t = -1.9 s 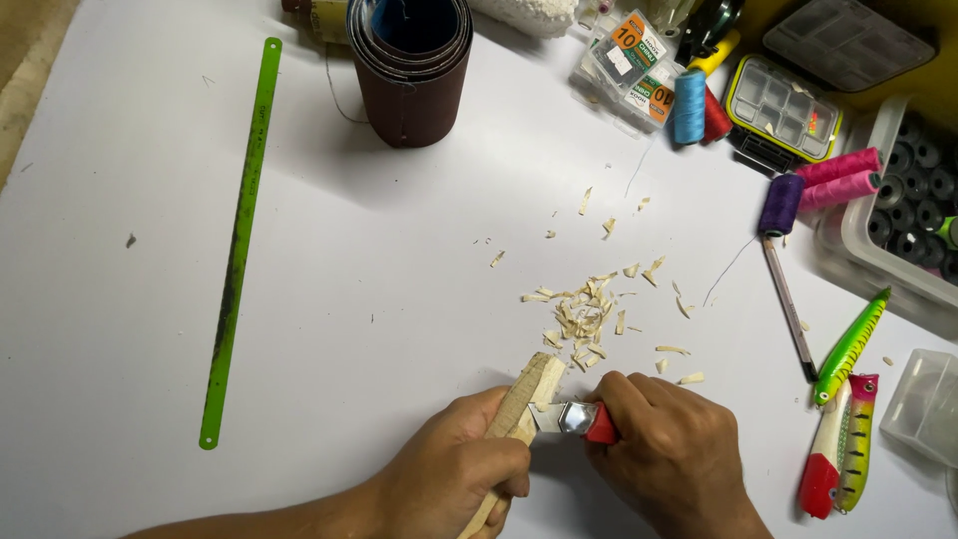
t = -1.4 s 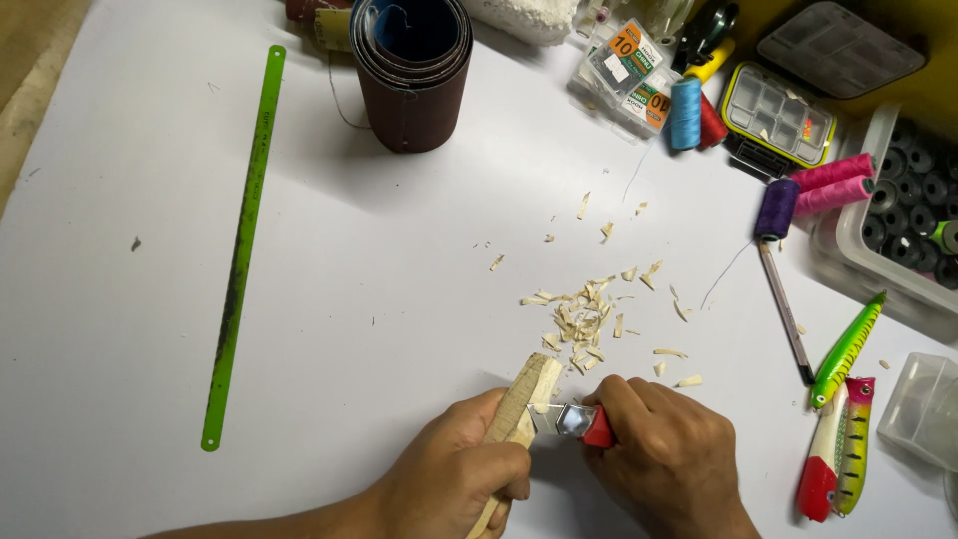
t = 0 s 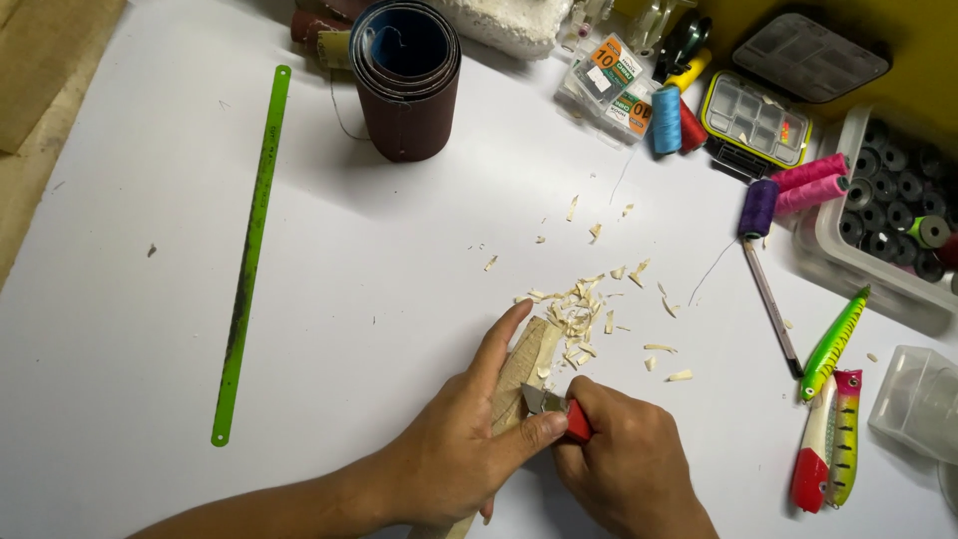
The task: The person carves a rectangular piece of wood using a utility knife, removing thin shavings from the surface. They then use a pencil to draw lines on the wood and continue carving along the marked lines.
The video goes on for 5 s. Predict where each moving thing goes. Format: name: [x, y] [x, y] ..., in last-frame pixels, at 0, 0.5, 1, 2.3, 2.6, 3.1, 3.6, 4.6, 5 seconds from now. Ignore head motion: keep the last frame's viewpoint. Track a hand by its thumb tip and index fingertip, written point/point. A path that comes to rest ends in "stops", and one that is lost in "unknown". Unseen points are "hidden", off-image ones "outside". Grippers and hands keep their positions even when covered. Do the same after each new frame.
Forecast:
rectangular wooden stick: [497, 422] [485, 417] [506, 435] [507, 429] [500, 437] [495, 451] [513, 439] [506, 434] [509, 430]
red utility knife: [581, 424] [597, 422] [614, 408] [574, 419] [589, 416] [591, 420] [578, 417] [576, 407] [581, 408]
left hand: [559, 419]/[526, 296] [556, 415]/[534, 334] [547, 437]/[578, 395] [563, 425]/[561, 376] [556, 411]/[558, 406] [525, 386]/[531, 419] [567, 429]/[566, 348] [557, 403]/[538, 412] [570, 406]/[542, 416]
right hand: [573, 430]/[591, 438] [578, 432]/[608, 443] [565, 398]/[566, 359] [567, 427]/[585, 436] [583, 430]/[595, 430] [585, 435]/[597, 441] [574, 425]/[590, 434] [580, 374]/[595, 416] [578, 404]/[598, 425]

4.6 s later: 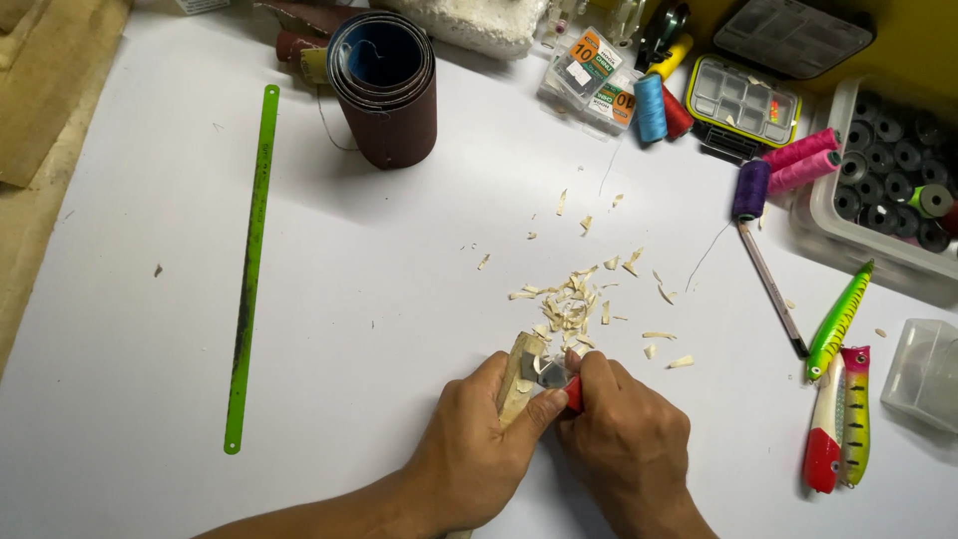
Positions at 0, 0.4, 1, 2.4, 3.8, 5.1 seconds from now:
red utility knife: [576, 395] [582, 397] [581, 398] [584, 413] [581, 407] [569, 390]
left hand: [554, 392]/[537, 402] [565, 393]/[540, 406] [557, 392]/[530, 414] [562, 409]/[556, 346] [564, 408]/[549, 374] [565, 401]/[542, 377]
right hand: [579, 363]/[596, 403] [580, 393]/[599, 413] [582, 389]/[589, 397] [570, 413]/[570, 403] [565, 404]/[591, 415] [568, 381]/[587, 403]

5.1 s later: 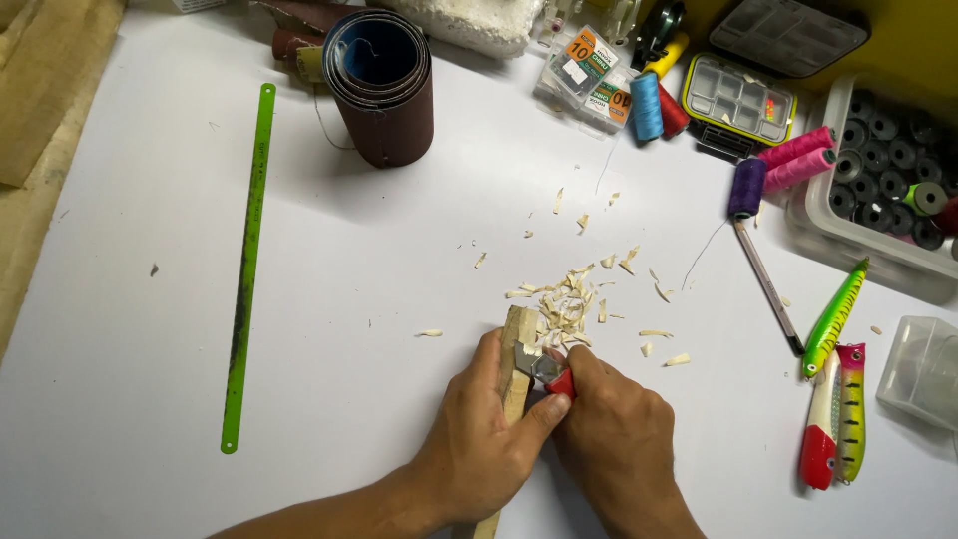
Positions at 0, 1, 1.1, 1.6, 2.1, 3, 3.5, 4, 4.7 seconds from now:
red utility knife: [564, 386] [578, 398] [580, 405] [572, 392] [566, 383] [558, 373] [557, 373] [558, 372] [564, 367]
left hand: [560, 396]/[537, 373] [562, 397]/[551, 342] [558, 401]/[558, 352] [549, 387]/[537, 374] [545, 373]/[533, 371] [542, 361]/[528, 362] [543, 361]/[527, 370] [544, 362]/[533, 355] [548, 361]/[532, 383]
right hand: [563, 378]/[583, 399] [575, 404]/[591, 413] [585, 415]/[593, 418] [576, 389]/[589, 403] [563, 371]/[584, 392] [555, 367]/[573, 387] [552, 360]/[573, 389] [556, 364]/[575, 391] [558, 371]/[577, 393]

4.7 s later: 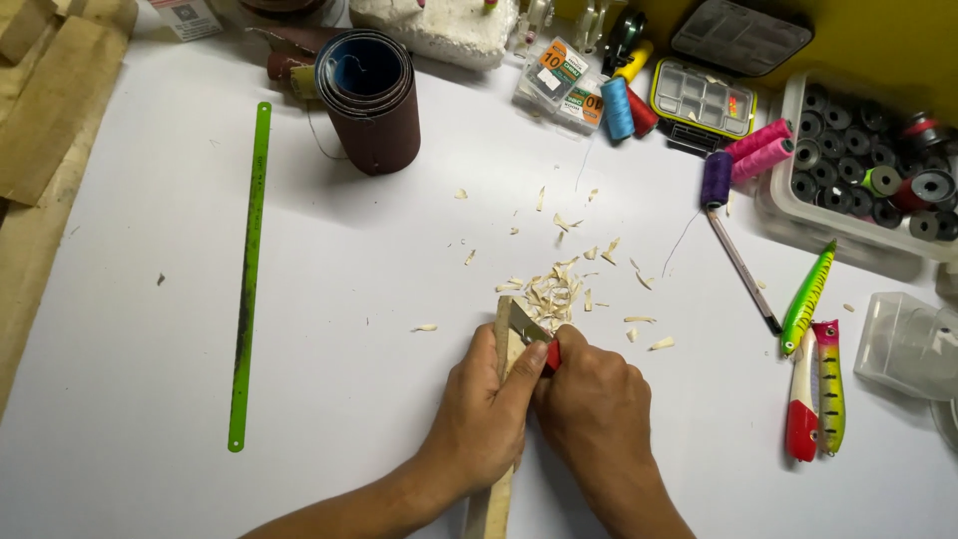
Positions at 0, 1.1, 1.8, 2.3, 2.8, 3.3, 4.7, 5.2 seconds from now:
rectangular wooden stick: [501, 412] [505, 422] [487, 402] [487, 393] [481, 386] [491, 392] [487, 384] [483, 384]
red utility knife: [554, 356] [598, 399] [575, 400] [567, 384] [561, 382] [561, 382] [550, 373] [558, 365]
left hand: [535, 345]/[522, 369] [554, 427]/[552, 419] [531, 408]/[533, 320] [531, 376]/[546, 310] [526, 361]/[535, 291] [535, 371]/[547, 306] [526, 351]/[508, 383] [524, 345]/[525, 367]
right hand: [548, 360]/[568, 380] [546, 401]/[554, 382] [558, 404]/[554, 338] [554, 391]/[562, 332] [546, 392]/[556, 327] [551, 392]/[553, 332] [538, 367]/[546, 336] [543, 360]/[553, 328]

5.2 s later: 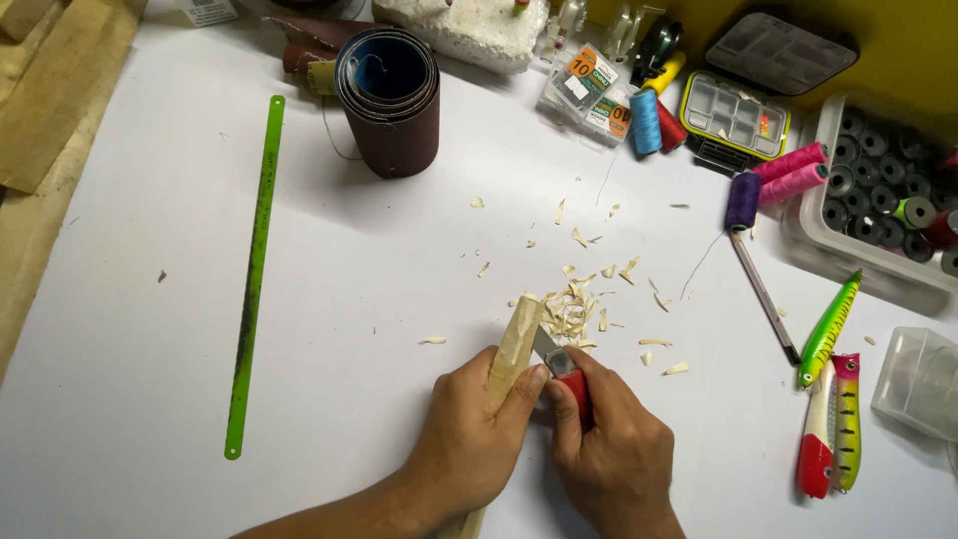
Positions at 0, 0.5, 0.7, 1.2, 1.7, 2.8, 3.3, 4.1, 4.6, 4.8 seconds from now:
rectangular wooden stick: [494, 407] [480, 405] [472, 416] [454, 426] [450, 408] [438, 389] stops
red utility knife: [575, 394] [609, 362] [608, 360] [626, 391] [626, 391] [695, 344] [701, 365] stops
pencil: [765, 298] [765, 298] [765, 298] [756, 286] [748, 302] [742, 339] [778, 431] [590, 461] stops
left hand: [539, 369]/[538, 391] [519, 370]/[502, 375] [522, 377]/[509, 389] [518, 364]/[541, 385] [476, 408]/[503, 312] [468, 390]/[522, 350] [484, 368]/[534, 308] [479, 384]/[499, 379] [480, 384]/[505, 371] [482, 386]/[507, 370]
right hand: [557, 384]/[568, 350] [595, 366]/[620, 319] [597, 363]/[620, 314] [711, 313]/[738, 280] [733, 299]/[736, 280] [675, 342]/[709, 320] [741, 401]/[826, 398] [551, 426]/[562, 434] stops

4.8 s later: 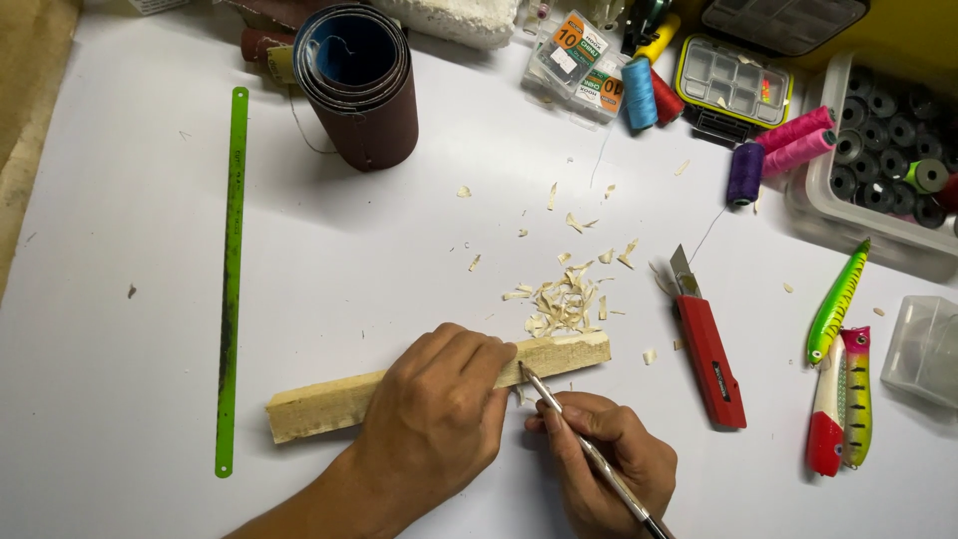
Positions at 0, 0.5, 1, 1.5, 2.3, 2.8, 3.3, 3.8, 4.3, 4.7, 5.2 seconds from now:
rectangular wooden stick: [440, 385] [438, 385] [440, 386] [440, 387] [443, 385] [442, 387] [442, 386] [446, 395] [506, 412] [505, 410] [560, 352]
pencil: [596, 455] [615, 450] [613, 450] [650, 451] [614, 455] [594, 454] [600, 451] [628, 451] [694, 444] [765, 444] [870, 468]
left hand: [481, 383]/[506, 366] [482, 378]/[509, 357] [484, 377]/[511, 354] [488, 379]/[512, 353] [483, 378]/[512, 353] [484, 381]/[511, 357] [484, 379]/[510, 357] [483, 370]/[486, 372] [518, 350]/[470, 285] [495, 383]/[492, 391] [549, 369]/[517, 363]
right hand: [552, 419]/[568, 432] [582, 401]/[583, 420] [581, 406]/[591, 430] [623, 393]/[629, 418] [581, 414]/[594, 436] [554, 416]/[567, 426] [557, 413]/[574, 432] [587, 409]/[598, 420] [657, 399]/[668, 418] [739, 391]/[728, 382] [865, 418]/[857, 404]

